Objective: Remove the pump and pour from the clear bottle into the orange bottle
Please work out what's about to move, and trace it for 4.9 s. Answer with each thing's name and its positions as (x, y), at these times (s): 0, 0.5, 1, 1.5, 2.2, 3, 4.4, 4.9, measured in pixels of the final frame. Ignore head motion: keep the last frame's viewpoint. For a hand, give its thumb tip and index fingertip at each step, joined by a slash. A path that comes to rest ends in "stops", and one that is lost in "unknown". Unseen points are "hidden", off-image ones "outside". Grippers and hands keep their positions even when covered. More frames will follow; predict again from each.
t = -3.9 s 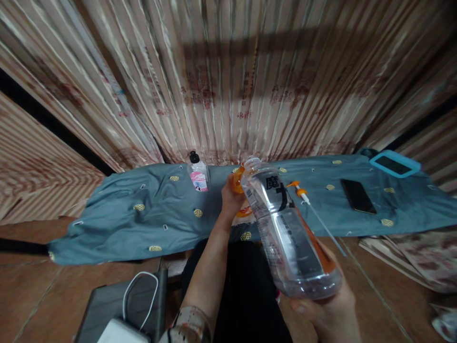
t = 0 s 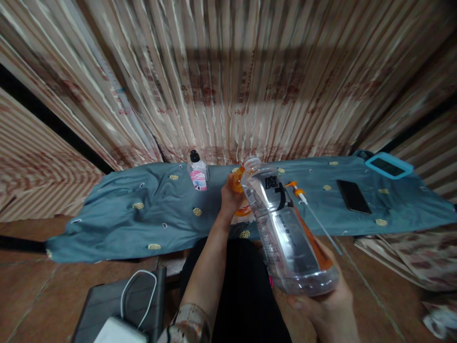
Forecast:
right hand: (279, 291)/(302, 238) (281, 290)/(302, 238) (286, 283)/(305, 238) (280, 289)/(303, 238) (280, 284)/(306, 238) (280, 291)/(303, 238) stops

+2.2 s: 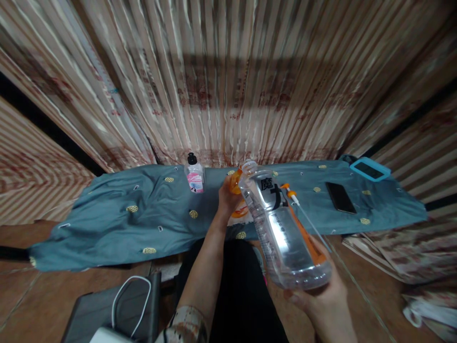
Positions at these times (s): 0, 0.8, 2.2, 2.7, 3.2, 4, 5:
right hand: (277, 280)/(299, 236) (276, 287)/(296, 237) (274, 288)/(295, 236) (275, 288)/(296, 237) (274, 286)/(295, 235) (275, 289)/(297, 237) (277, 285)/(298, 236)

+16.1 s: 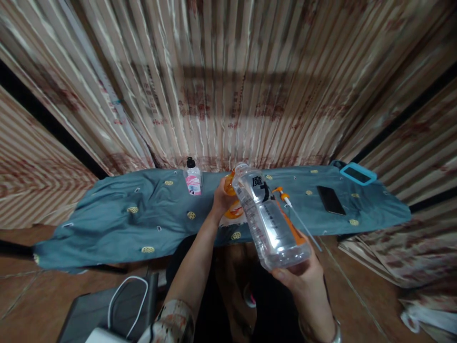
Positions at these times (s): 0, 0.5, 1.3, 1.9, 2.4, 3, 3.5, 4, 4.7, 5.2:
right hand: (265, 264)/(284, 229) (270, 263)/(286, 231) (266, 266)/(285, 232) (264, 264)/(284, 232) (265, 270)/(285, 234) (275, 271)/(287, 232) (268, 277)/(283, 238) (273, 272)/(283, 232) (271, 274)/(278, 234) (277, 273)/(276, 231)

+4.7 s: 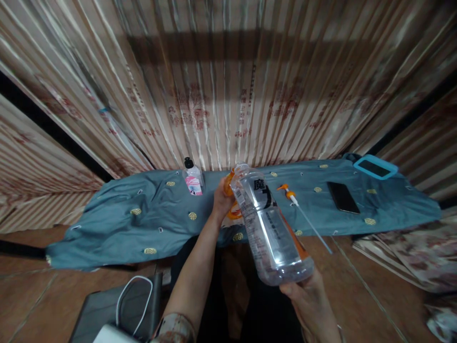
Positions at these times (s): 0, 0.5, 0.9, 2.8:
right hand: (271, 283)/(280, 238) (278, 282)/(279, 234) (278, 271)/(280, 229) (286, 247)/(278, 223)

